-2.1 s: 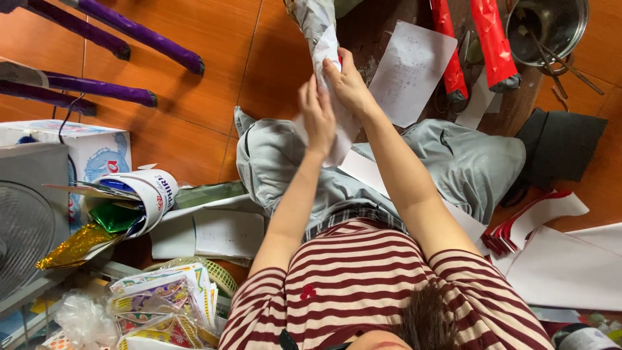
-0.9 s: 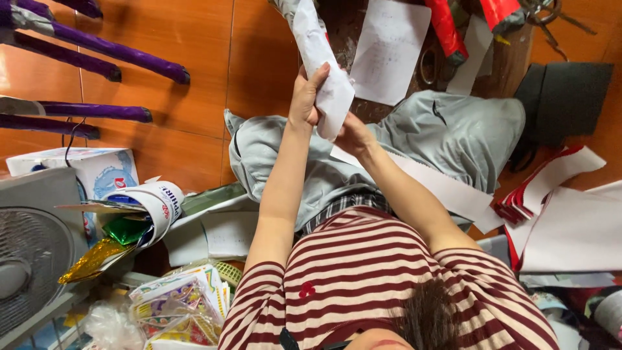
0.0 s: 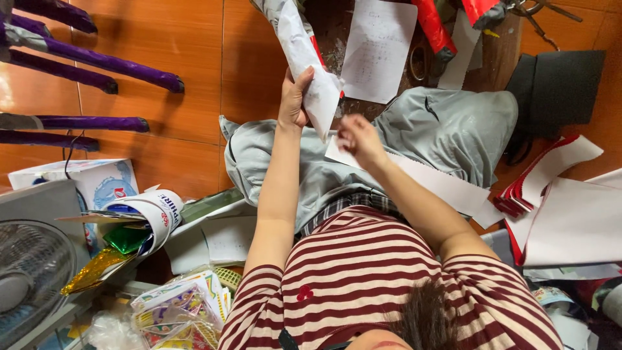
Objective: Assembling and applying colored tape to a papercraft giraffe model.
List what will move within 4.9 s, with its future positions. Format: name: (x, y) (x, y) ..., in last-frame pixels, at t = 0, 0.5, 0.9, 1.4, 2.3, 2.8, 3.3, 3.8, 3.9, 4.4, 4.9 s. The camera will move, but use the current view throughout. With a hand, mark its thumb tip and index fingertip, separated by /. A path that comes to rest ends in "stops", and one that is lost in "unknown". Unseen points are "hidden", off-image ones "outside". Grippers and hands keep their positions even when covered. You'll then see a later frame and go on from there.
papercraft giraffe model: (280, 14) (282, 22) (286, 31) (284, 29) (287, 32) (271, 9) (273, 1) (286, 9) (286, 10) (282, 20) (287, 24)
white paper sheet: (313, 78) (311, 75) (311, 76) (304, 63) (297, 57) (297, 55) (298, 50) (310, 51) (310, 52) (306, 58) (307, 59)
white paper sheet with writing: (378, 51) (378, 51) (378, 51) (378, 51) (378, 51) (373, 48) (378, 45) (341, 117) (344, 115) (331, 117) (327, 118)
left hand: (313, 69)/(310, 56) (313, 74)/(327, 73) (312, 70)/(322, 69) (312, 74)/(319, 69) (305, 67)/(315, 66) (304, 69)/(313, 67) (305, 68)/(313, 64) (323, 72)/(317, 82) (324, 73)/(313, 86) (292, 87)/(290, 96) (294, 111)/(316, 99)
right hand: (342, 119)/(341, 123) (326, 96)/(332, 78) (344, 111)/(325, 97) (310, 105)/(313, 96) (306, 80)/(313, 72) (380, 55)/(393, 54) (401, 54)/(405, 43) (345, 79)/(339, 82) (341, 73)/(337, 79) (319, 78)/(314, 67) (320, 81)/(316, 64)

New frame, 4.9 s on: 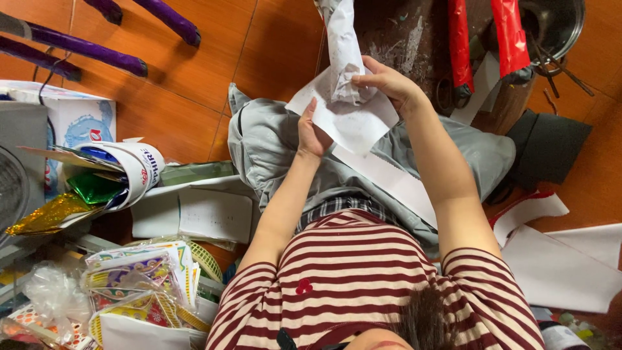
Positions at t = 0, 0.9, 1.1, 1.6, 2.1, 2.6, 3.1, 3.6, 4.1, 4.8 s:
papercraft giraffe model: (335, 10) (337, 16) (333, 16) (334, 15) (326, 14) (320, 11) outside outside (319, 12) (321, 13)
white paper sheet: (344, 52) (343, 48) (337, 35) (336, 29) (333, 30) hidden hidden hidden hidden hidden
white paper sheet with writing: (348, 117) (320, 89) (335, 82) (336, 80) (351, 88) (356, 83) (359, 75) (341, 72) (335, 83) (331, 52)
left hand: (312, 100)/(337, 94) (303, 97)/(340, 83) (327, 105)/(342, 80) (331, 76)/(338, 74) (343, 62)/(343, 50) (347, 65)/(339, 40) (350, 64)/(343, 43) (342, 58)/(336, 41) (311, 42)/(313, 43) (335, 72)/(326, 50)
right hand: (353, 78)/(349, 60) (356, 95)/(355, 97) (352, 73)/(356, 74) (339, 50)/(354, 45) (340, 59)/(340, 55) (378, 67)/(371, 60) (366, 76)/(351, 69) (345, 55)/(348, 48) (325, 58)/(320, 55) (318, 52)/(327, 31)

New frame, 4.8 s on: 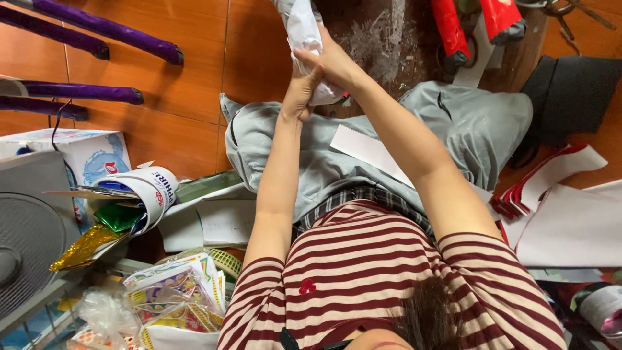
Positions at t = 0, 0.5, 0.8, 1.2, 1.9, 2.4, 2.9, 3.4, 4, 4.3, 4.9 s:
papercraft giraffe model: (294, 8) (292, 7) outside outside outside outside outside (327, 24) stops
white paper sheet with writing: (309, 47) (319, 69) (334, 67) (343, 78) (353, 76) (352, 75) (340, 72) (355, 82) (338, 55) stops
black paper square: (575, 95) (575, 95) (575, 95) (575, 95) (587, 102) (547, 151) (535, 141) (374, 109) (355, 103) (353, 105) (343, 87)
left hand: (318, 66)/(309, 44) (322, 73)/(312, 50) (319, 79)/(319, 64) (313, 83)/(315, 70) (317, 83)/(315, 67) (319, 81)/(318, 66) (320, 75)/(324, 68) (336, 65)/(319, 45) (323, 118)/(343, 115) (321, 108)/(336, 104) (345, 107)/(340, 89)
right hand: (297, 50)/(304, 25) (288, 40)/(300, 11) (286, 22)/(314, 3) (442, 128)/(432, 109) (573, 132)/(570, 133) (494, 170)/(501, 170) (489, 152)/(510, 137) (366, 145)/(361, 140) (354, 146)/(343, 135) (359, 144)/(343, 130) (355, 79)/(365, 75)

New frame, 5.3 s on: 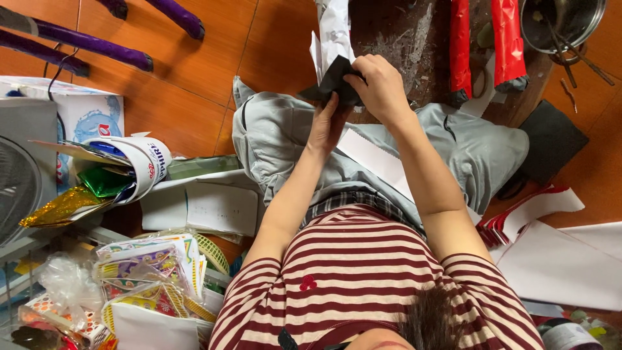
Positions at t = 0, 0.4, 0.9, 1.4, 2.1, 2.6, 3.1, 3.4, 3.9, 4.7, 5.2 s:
papercraft giraffe model: (334, 15) (336, 18) (335, 21) (337, 22) (340, 17) (341, 21) (341, 18) (338, 20) (329, 26) (338, 24) (339, 26)
black paper square: (335, 83) (336, 82) (344, 84) (358, 89) (368, 84) (356, 84) (352, 89) (348, 90) (348, 86) (343, 78) (343, 78)
left hand: (335, 95)/(340, 82) (335, 96)/(344, 90) (336, 71)/(334, 59) (344, 65)/(343, 47) (354, 68)/(348, 49) (352, 65)/(350, 49) (347, 64)/(358, 59) (348, 65)/(351, 52) (351, 66)/(354, 57) (346, 67)/(352, 69) (347, 65)/(353, 68)
right hand: (348, 78)/(355, 71) (348, 74)/(357, 66) (348, 71)/(354, 51) (349, 69)/(352, 48) (368, 80)/(359, 75) (355, 49)/(392, 18) (337, 47)/(361, 6) (337, 43)/(364, 3) (334, 17)/(340, 5) (330, 99)/(354, 54) (329, 96)/(356, 53)

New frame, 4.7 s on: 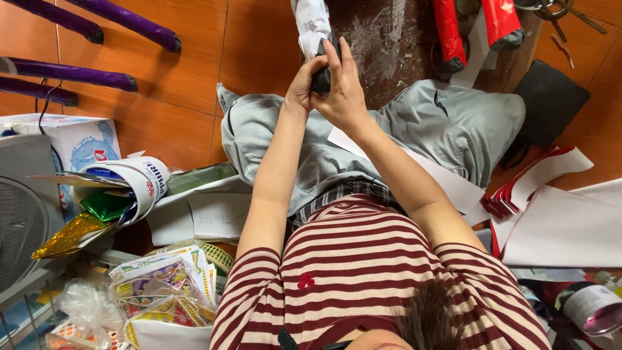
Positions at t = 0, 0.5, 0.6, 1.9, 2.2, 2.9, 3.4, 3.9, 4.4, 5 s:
papercraft giraffe model: (311, 15) (314, 17) (315, 20) (321, 24) outside outside outside outside outside outside
black paper square: (323, 70) (323, 70) (321, 69) (322, 73) (318, 84) (309, 81) (311, 87) (317, 92) stops
red tape strip with white backing: (432, 175) (432, 175) (432, 175) (391, 153) (403, 112) outside outside outside stops
left hand: (325, 58)/(331, 59) (326, 56)/(333, 58) (324, 55)/(332, 58) (321, 55)/(329, 59) (318, 67)/(330, 70) (310, 67)/(321, 67) (312, 72)/(324, 72) (317, 78)/(328, 77) (314, 72)/(325, 73) (315, 70)/(327, 72)
right hand: (312, 93)/(326, 43) (311, 90)/(329, 43) (314, 86)/(335, 41) (378, 127)/(381, 126) (401, 115)/(404, 111) outside outside outside outside outside

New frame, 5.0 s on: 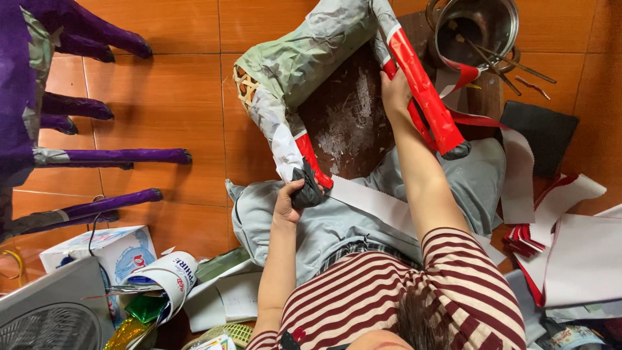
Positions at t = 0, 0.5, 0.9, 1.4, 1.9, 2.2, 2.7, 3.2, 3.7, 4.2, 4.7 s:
papercraft giraffe model: (311, 54) (310, 73) (306, 85) (297, 95) (266, 128) (260, 138) (237, 165) (237, 165) (237, 165) (249, 164) (238, 175)
black paper square: (308, 190) (307, 191) (303, 192) (309, 190) (318, 177) (315, 185) (324, 183) (324, 183) (324, 183) (327, 180) (322, 186)
red tape strip with white backing: (486, 122) (486, 122) (444, 102) (458, 108) (455, 106) (384, 156) (363, 163) (370, 147) (376, 138) stops
left hand: (301, 182)/(312, 180) (301, 184)/(311, 181) (296, 183)/(305, 181) (297, 179)/(301, 170) (296, 168)/(309, 159) (285, 169)/(303, 155) (255, 186)/(278, 178) (289, 178)/(292, 173) (297, 173)/(299, 172) (311, 180)/(296, 165) (311, 180)/(309, 166)
right hand: (381, 71)/(403, 61) (370, 125)/(367, 117) (428, 86)/(441, 78) (460, 60)/(448, 43) (435, 132)/(431, 97) (309, 190)/(293, 182) (301, 194)/(282, 189) (338, 177)/(335, 196) (330, 165)/(331, 159) (330, 163)/(331, 157) (334, 162)/(336, 159)

